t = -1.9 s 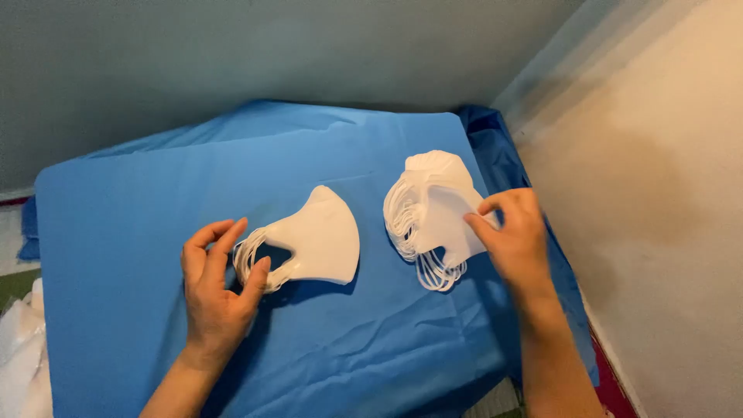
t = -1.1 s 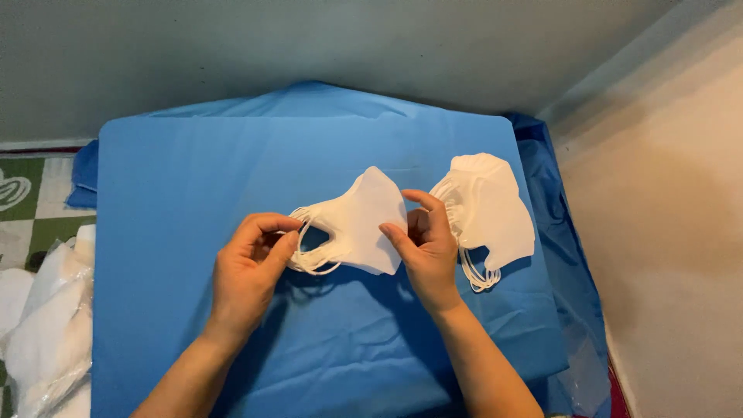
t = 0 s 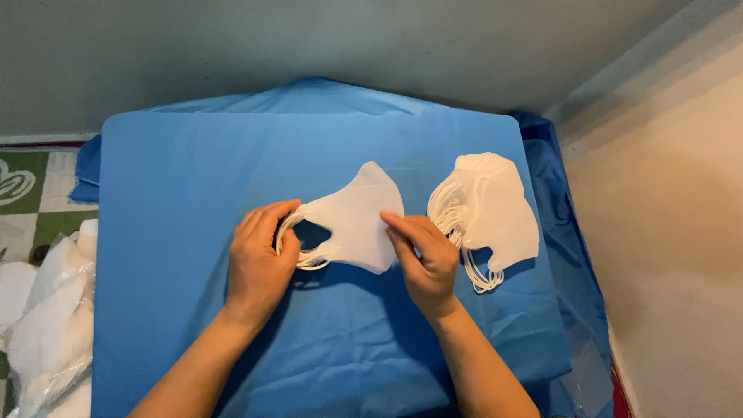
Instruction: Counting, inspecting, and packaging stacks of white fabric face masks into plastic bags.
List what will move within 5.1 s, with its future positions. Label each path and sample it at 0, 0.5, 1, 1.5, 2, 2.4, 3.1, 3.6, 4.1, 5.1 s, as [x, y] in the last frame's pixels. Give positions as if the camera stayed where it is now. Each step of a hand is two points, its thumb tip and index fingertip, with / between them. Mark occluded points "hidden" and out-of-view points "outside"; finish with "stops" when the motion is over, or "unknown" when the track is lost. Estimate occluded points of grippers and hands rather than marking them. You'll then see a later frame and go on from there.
white fabric face mask: [500, 219] [500, 219] [500, 219] [501, 222] [471, 263] [371, 220] [360, 223] [362, 220] [368, 219] [368, 219]
left hand: [287, 231]/[298, 206] [291, 227]/[298, 204] [306, 227]/[295, 195] [305, 229]/[293, 196] [329, 304]/[319, 208] [295, 235]/[293, 205] [295, 226]/[295, 201] [296, 227]/[294, 199] [292, 226]/[290, 196] [293, 228]/[287, 195]
right hand: [391, 226]/[384, 215] [379, 228]/[375, 214] [513, 226]/[535, 201] [503, 230]/[529, 205] [501, 272]/[495, 266] [404, 226]/[407, 190] [385, 231]/[377, 212] [387, 229]/[383, 207] [518, 222]/[534, 198] [521, 219]/[521, 199]

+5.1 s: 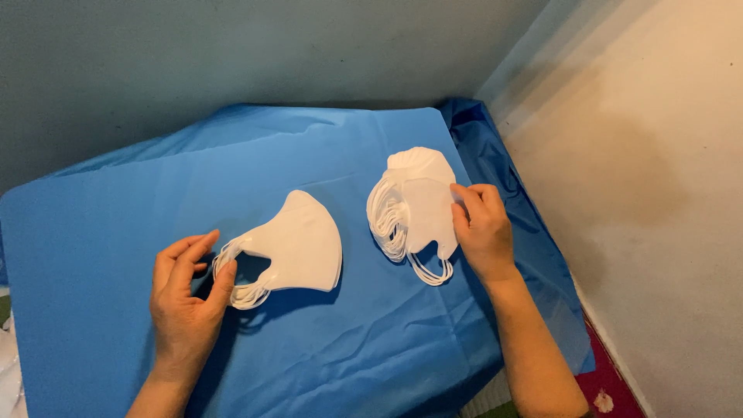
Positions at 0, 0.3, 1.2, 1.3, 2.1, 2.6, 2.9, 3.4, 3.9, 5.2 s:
white fabric face mask: [432, 216] [432, 216] [427, 214] [426, 214] [432, 220] [343, 307] [304, 247] [293, 245] [295, 245] [278, 230]
white fabric face mask: hidden hidden hidden hidden hidden [426, 211] [426, 211] [426, 211] [426, 211] [334, 293]
left hand: [229, 267]/[216, 235] [229, 267]/[216, 235] [231, 266]/[217, 236] [230, 267]/[217, 236] [233, 268]/[216, 235] [301, 382]/[259, 244] [224, 278]/[203, 232] [226, 265]/[220, 240] [230, 264]/[232, 240] [230, 381]/[249, 247]
right hand: [460, 205]/[455, 186] [460, 203]/[457, 187] [432, 222]/[439, 186] [431, 221]/[439, 188] [439, 224]/[445, 210] [388, 278]/[382, 240] [349, 242]/[339, 210] [325, 242]/[316, 225] [325, 246]/[318, 231] [374, 270]/[373, 257]

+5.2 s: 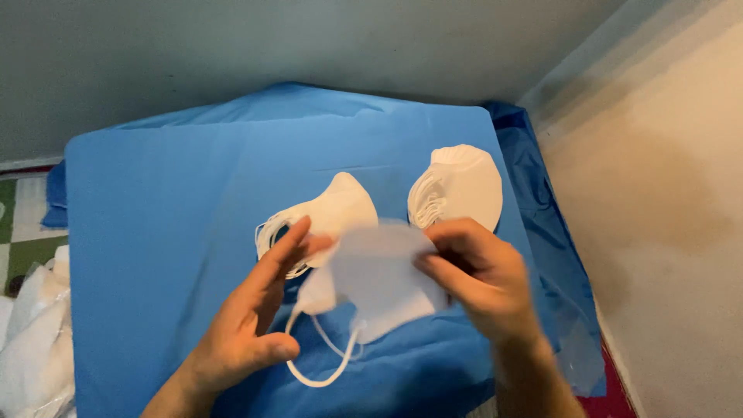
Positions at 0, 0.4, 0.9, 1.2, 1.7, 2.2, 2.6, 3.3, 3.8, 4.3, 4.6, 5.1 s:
white fabric face mask: [377, 279] [339, 225] [336, 227] hidden hidden hidden hidden hidden hidden hidden hidden hidden
stack of white face masks: [333, 216] [333, 216] [333, 216] [334, 231] [336, 240] [352, 262] [352, 265] [355, 264] [356, 265] [346, 285] [346, 290] [361, 269]
left hand: [291, 346]/[304, 223] [264, 241]/[253, 210] [282, 234]/[262, 200] [318, 219]/[300, 183] [331, 231]/[321, 217] [317, 275]/[328, 212] [329, 265]/[339, 237] [336, 277]/[341, 233] [342, 279]/[348, 245] [328, 294]/[341, 264] [324, 300]/[339, 269] [298, 295]/[298, 258]
right hand: [421, 261]/[422, 248] [372, 230]/[379, 198] [357, 231]/[381, 193] [351, 240]/[379, 197] [353, 245]/[375, 199] [382, 269]/[386, 227] [363, 282]/[384, 222] [374, 288]/[378, 229] [379, 281]/[400, 223] [356, 302]/[371, 239] [364, 296]/[376, 232] [393, 273]/[398, 233]

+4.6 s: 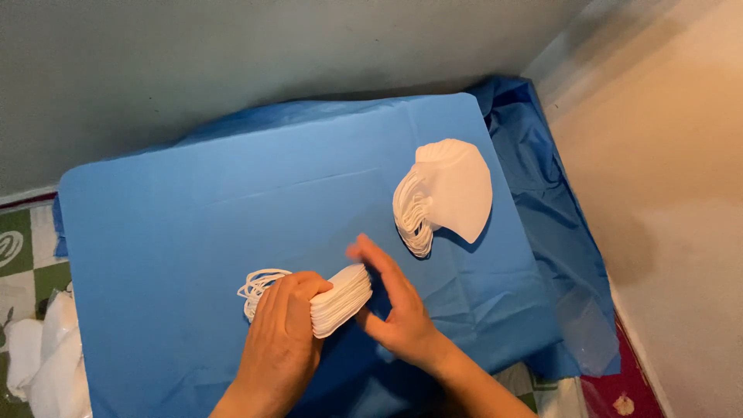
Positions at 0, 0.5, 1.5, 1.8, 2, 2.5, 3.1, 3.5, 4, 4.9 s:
stack of white face masks: [333, 301] [353, 273] [362, 271] [362, 271] [362, 271] [362, 271] [362, 271] [362, 271] [362, 271] [359, 283]
clear plastic bag: [587, 327] [587, 327] [587, 327] [587, 327] [587, 327] [580, 301] [657, 214] [332, 199] [282, 194] [282, 194]
left hand: [314, 310]/[324, 282] [294, 302]/[293, 264] [279, 282]/[268, 253] [264, 282]/[255, 253] [262, 282]/[254, 255] [276, 288]/[270, 257] [281, 266]/[280, 229] [307, 253]/[291, 160] [282, 239]/[295, 196] [261, 219]/[267, 186]
right hand: [352, 304]/[361, 240] [385, 276]/[389, 234] [563, 389]/[611, 409] [573, 352]/[612, 353] [556, 338]/[591, 327] [555, 317]/[558, 297] [677, 279]/[669, 266] [390, 266]/[387, 254] [354, 221]/[336, 219] [378, 281]/[396, 238]

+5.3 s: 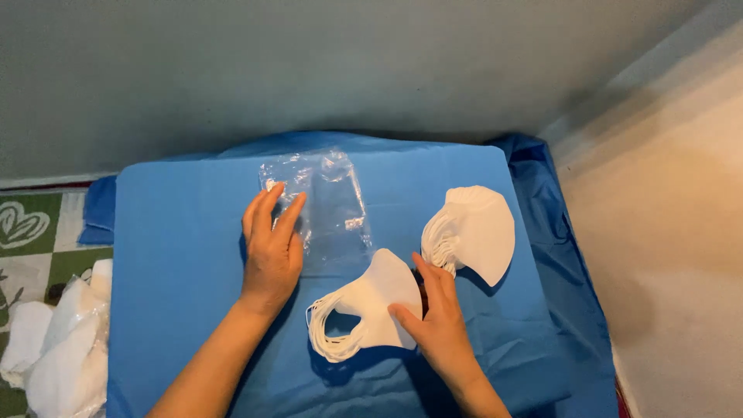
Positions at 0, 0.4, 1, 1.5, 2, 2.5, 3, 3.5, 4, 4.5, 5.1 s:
stack of white face masks: [376, 304] [353, 347] [343, 303] [353, 276] [347, 277] [343, 261] [349, 251] [345, 245] stops
clear plastic bag: [318, 209] [328, 223] [348, 217] [349, 203] [343, 203] [347, 201] [334, 204] [331, 204] [328, 204] [333, 202] [334, 201]
left hand: [283, 231]/[301, 198] [315, 237]/[317, 209] [330, 250]/[339, 233] [321, 261]/[281, 208] [334, 265]/[329, 240] [313, 247]/[326, 242] [325, 283]/[326, 236] [318, 275]/[331, 245] [320, 273]/[327, 242] [320, 272]/[319, 243] [322, 265]/[317, 241]
right hand: [396, 306]/[414, 256] [382, 345]/[375, 314] [368, 298]/[355, 269] [376, 265]/[378, 244] [351, 343]/[363, 245] [379, 265]/[354, 239] [381, 265]/[339, 238] [372, 264]/[334, 238] [368, 254]/[330, 227] [374, 261]/[334, 226] [375, 259]/[337, 225]

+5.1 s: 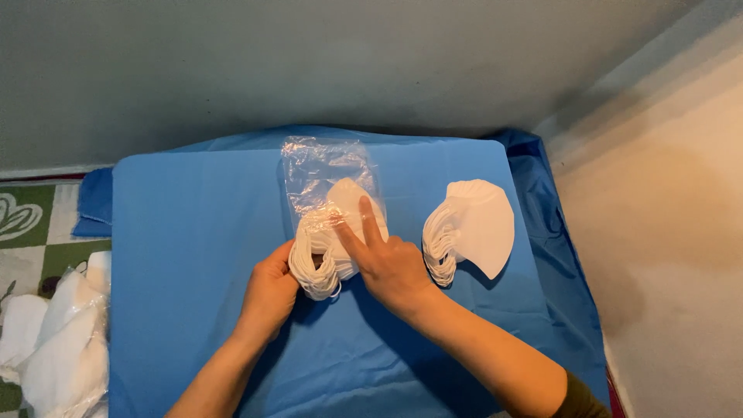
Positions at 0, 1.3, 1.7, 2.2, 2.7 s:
stack of white face masks: [342, 231] [322, 199] [321, 204] [317, 192] [325, 201]
clear plastic bag: [331, 193] [316, 199] [313, 207] [310, 203] [320, 215]
left hand: [319, 256]/[314, 233] [324, 274]/[336, 261] [319, 284]/[332, 277] [312, 247]/[313, 212] [307, 258]/[311, 245]
right hand: [372, 251]/[334, 216] [326, 222]/[321, 179] [348, 231]/[325, 201] [346, 240]/[333, 213] [370, 266]/[357, 252]

